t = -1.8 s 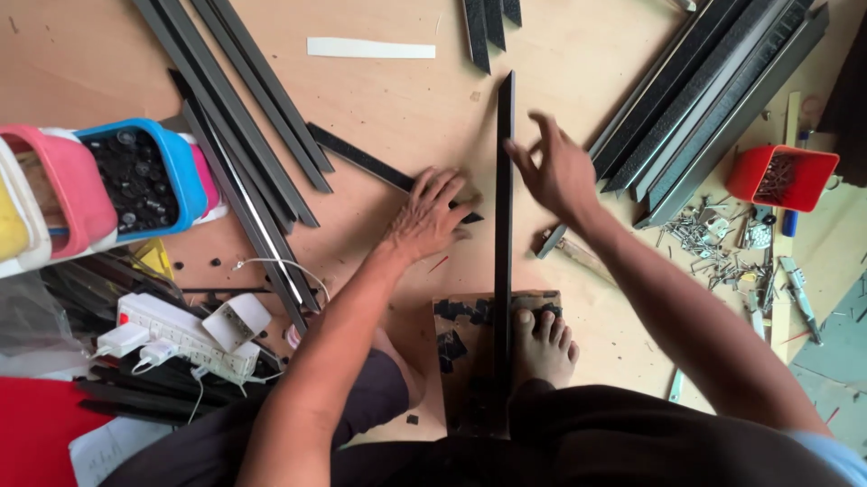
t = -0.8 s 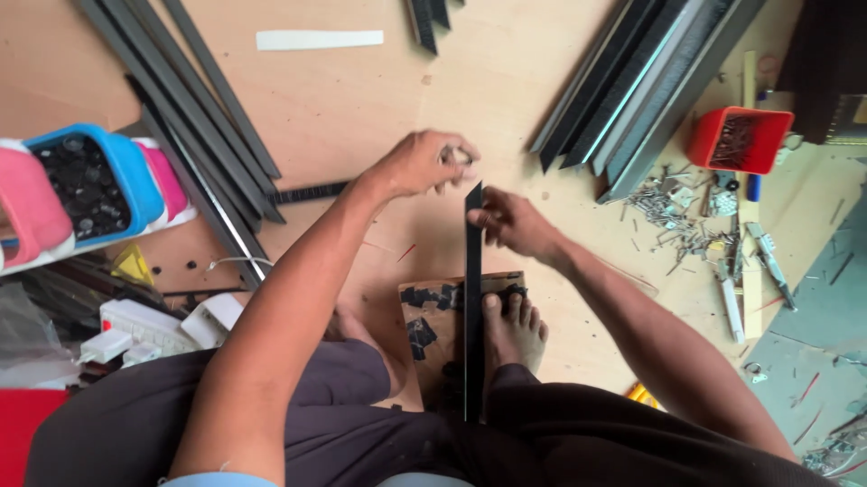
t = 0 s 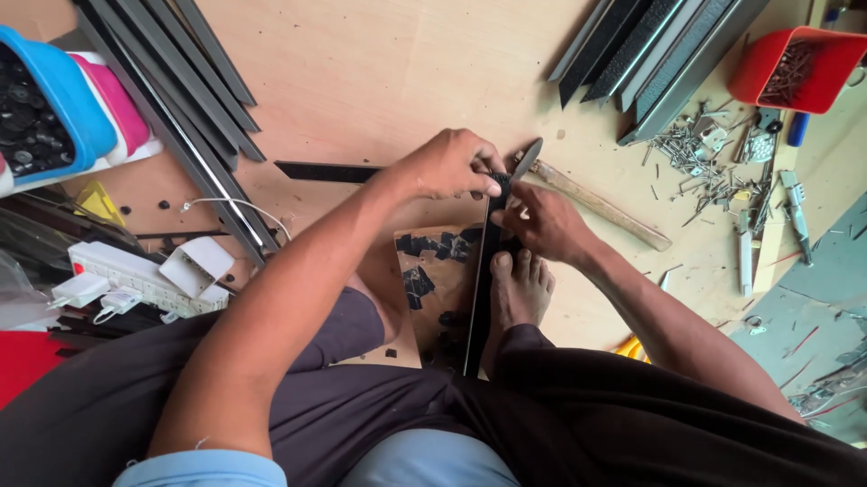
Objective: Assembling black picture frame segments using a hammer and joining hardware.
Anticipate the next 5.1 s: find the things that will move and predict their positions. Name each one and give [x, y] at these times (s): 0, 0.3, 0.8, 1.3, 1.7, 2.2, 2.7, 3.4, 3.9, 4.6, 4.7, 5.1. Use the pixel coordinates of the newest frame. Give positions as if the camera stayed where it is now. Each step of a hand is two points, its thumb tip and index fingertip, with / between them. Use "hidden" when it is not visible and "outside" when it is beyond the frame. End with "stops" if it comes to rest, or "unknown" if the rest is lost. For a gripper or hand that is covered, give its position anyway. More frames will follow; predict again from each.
short black frame segment: [386, 174] [389, 183] [384, 185] [382, 186] [384, 178] [388, 189] [380, 186] [378, 194] stops
long black frame segment: [485, 277] [485, 285] [489, 283] [485, 287] [478, 285] stops
left hand: [495, 196]/[500, 179] [496, 202]/[498, 189] [497, 200]/[494, 191] [494, 203]/[491, 201] [497, 202]/[492, 198] [491, 205]/[485, 200] [485, 208]/[481, 204] [485, 203]/[479, 197] [486, 207]/[484, 197] [487, 209]/[482, 195] [489, 208]/[483, 193] [487, 237]/[455, 209]
right hand: [494, 217]/[501, 201] [495, 227]/[503, 208] [503, 223]/[510, 210] [496, 228]/[506, 213] [500, 225]/[506, 207] [493, 230]/[502, 209] [488, 226]/[498, 210] [490, 226]/[502, 214] [501, 190]/[495, 186] stops

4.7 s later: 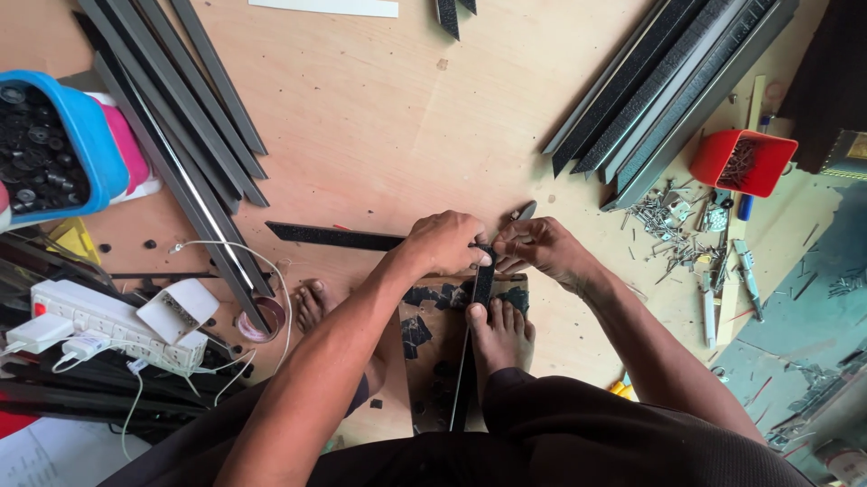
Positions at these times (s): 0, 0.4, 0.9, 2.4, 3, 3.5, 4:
thin metal nail: hidden hidden hidden hidden hidden [570, 178] [496, 243]
left hand: [487, 263]/[480, 246] [484, 290]/[452, 259] [502, 270]/[458, 267] [509, 252]/[462, 261] [510, 252]/[466, 261] [516, 261]/[476, 256] [515, 272]/[476, 263]
right hand: [497, 248]/[494, 251] [498, 247]/[498, 252] [503, 242]/[498, 248] [747, 133]/[751, 134] [638, 195]/[629, 184] [586, 187]/[570, 177] [499, 232]/[496, 234]

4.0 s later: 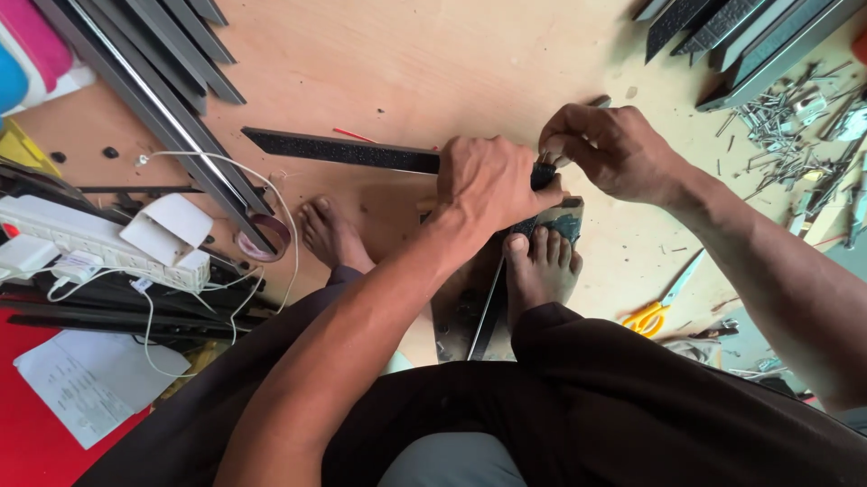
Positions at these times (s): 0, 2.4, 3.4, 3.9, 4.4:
long black frame segment: [500, 287] [480, 285] [483, 286] [485, 289] [478, 275]
wooden-handled hammer: [599, 104] hidden [639, 170] [634, 155] hidden
left hand: [565, 192]/[515, 176] [556, 190]/[491, 194] [554, 191]/[512, 192] [558, 190]/[507, 193] [556, 184]/[510, 184]

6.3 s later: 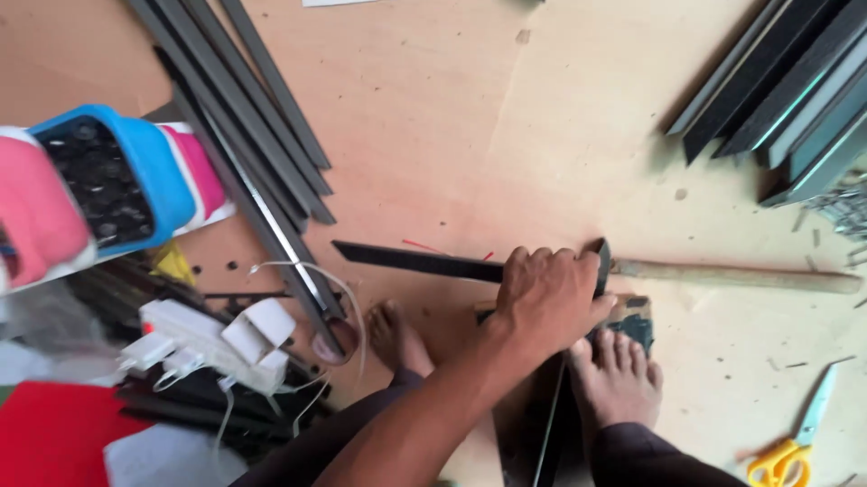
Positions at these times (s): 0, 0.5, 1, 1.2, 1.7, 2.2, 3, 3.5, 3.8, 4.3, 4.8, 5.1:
short black frame segment: [466, 268] [461, 303] hidden hidden hidden hidden hidden hidden hidden hidden hidden hidden
long black frame segment: [564, 386] [569, 402] [512, 205] [510, 187] outside outside outside outside stops
short black frame segment: [280, 81] [280, 81] [280, 81] [280, 81] [280, 81] [280, 81] outside outside outside outside outside outside
long black frame segment: hidden hidden hidden hidden hidden hidden hidden hidden hidden outside outside [722, 149]
left hand: [610, 301]/[580, 271] [574, 307]/[567, 285] [460, 12]/outside [482, 144]/[448, 121] outside outside [347, 110]/[292, 86] [367, 86]/[332, 71] [509, 128]/[498, 95] [468, 83]/[454, 27] [614, 136]/[623, 106] [668, 14]/outside
right hand: [577, 360]/[590, 338] [570, 318]/[576, 187] [526, 260]/[560, 170] [521, 249]/[547, 172] [522, 98]/[547, 6] [511, 96]/[504, 30] [507, 62]/outside [649, 136]/[645, 98] [729, 88]/[776, 10] [745, 75]/[770, 93] [830, 67]/[854, 89] [698, 165]/[685, 139]

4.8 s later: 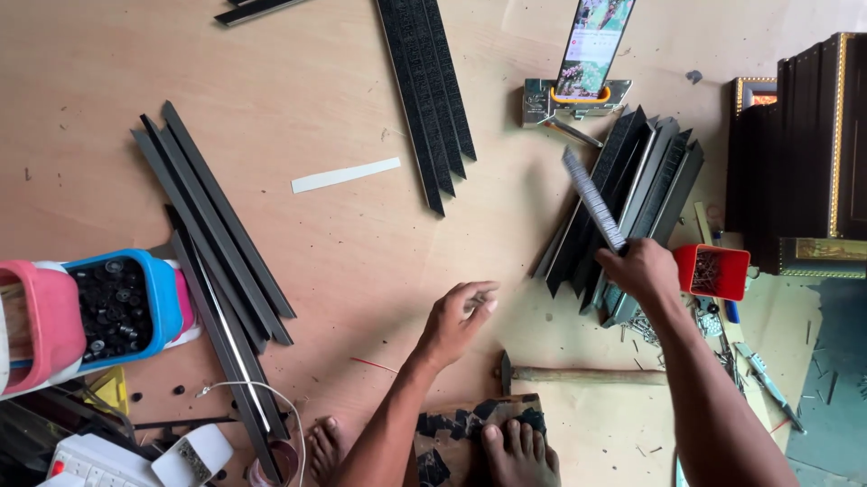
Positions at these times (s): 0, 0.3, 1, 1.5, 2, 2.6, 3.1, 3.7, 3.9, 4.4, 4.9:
short black frame segment: [481, 238] [514, 260] [430, 211] [413, 305] [399, 356] [397, 354] [397, 362] stops
long black frame segment: [620, 246] [541, 305] [479, 376] [483, 428] [488, 462] [487, 457] [490, 465] [491, 466] [492, 469] [495, 473] [488, 474]
left hand: [492, 300]/[494, 282] [495, 240]/[507, 227] [430, 195]/[443, 207] [501, 282]/[490, 283] [488, 363]/[496, 349] [489, 373]/[493, 360] [493, 384]/[489, 373] [519, 392]/[471, 381] [512, 382]/[476, 381] stops
right hand: [603, 257]/[622, 268] [530, 314]/[523, 300] [521, 294]/[505, 295] [502, 342]/[492, 341] [491, 404]/[487, 389] [505, 388]/[500, 378] [508, 362]/[506, 370] [509, 363]/[510, 373] [527, 349]/[521, 352] [715, 286]/[724, 289] [676, 273]/[681, 281]

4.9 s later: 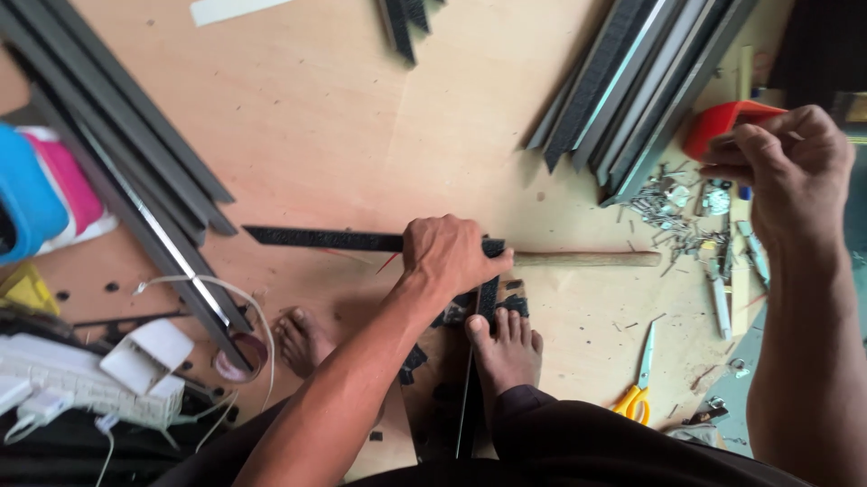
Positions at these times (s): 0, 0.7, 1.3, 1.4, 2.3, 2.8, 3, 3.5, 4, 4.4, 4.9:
wooden-handled hammer: [569, 260] [569, 260] [569, 260] [569, 260] [569, 260] [588, 142] [592, 151] hidden hidden hidden [631, 120]
short black frame segment: [373, 242] [366, 252] [365, 258] [366, 257] [371, 259] [363, 258] [363, 260] [358, 256] [358, 246] [364, 262] [371, 250]
long black frame segment: [474, 352] [465, 354] [461, 355] [463, 353] [461, 363] [451, 360] [448, 360] [439, 353] [433, 347] [440, 358] [442, 353]
thin metal nail: [718, 139] [489, 235] [487, 246] [488, 247] [487, 243] [487, 243] [487, 243] [487, 243] [487, 243] hidden hidden
left hand: [508, 254]/[464, 259] [505, 269]/[457, 264] [505, 276]/[460, 271] [505, 275]/[459, 270] [502, 266]/[458, 275] [500, 267]/[451, 279] [502, 274]/[448, 283] [496, 269]/[447, 279] [496, 272]/[448, 274] [496, 275]/[456, 276] [506, 276]/[457, 281]
right hand: [740, 130]/[742, 142] [492, 222]/[486, 226] [486, 230]/[483, 231] [487, 231]/[482, 233] [544, 276]/[545, 239] [605, 211]/[599, 188] [634, 220]/[629, 196] [482, 370]/[498, 354] [486, 378]/[494, 366] [486, 364]/[505, 348] [563, 307]/[559, 292]

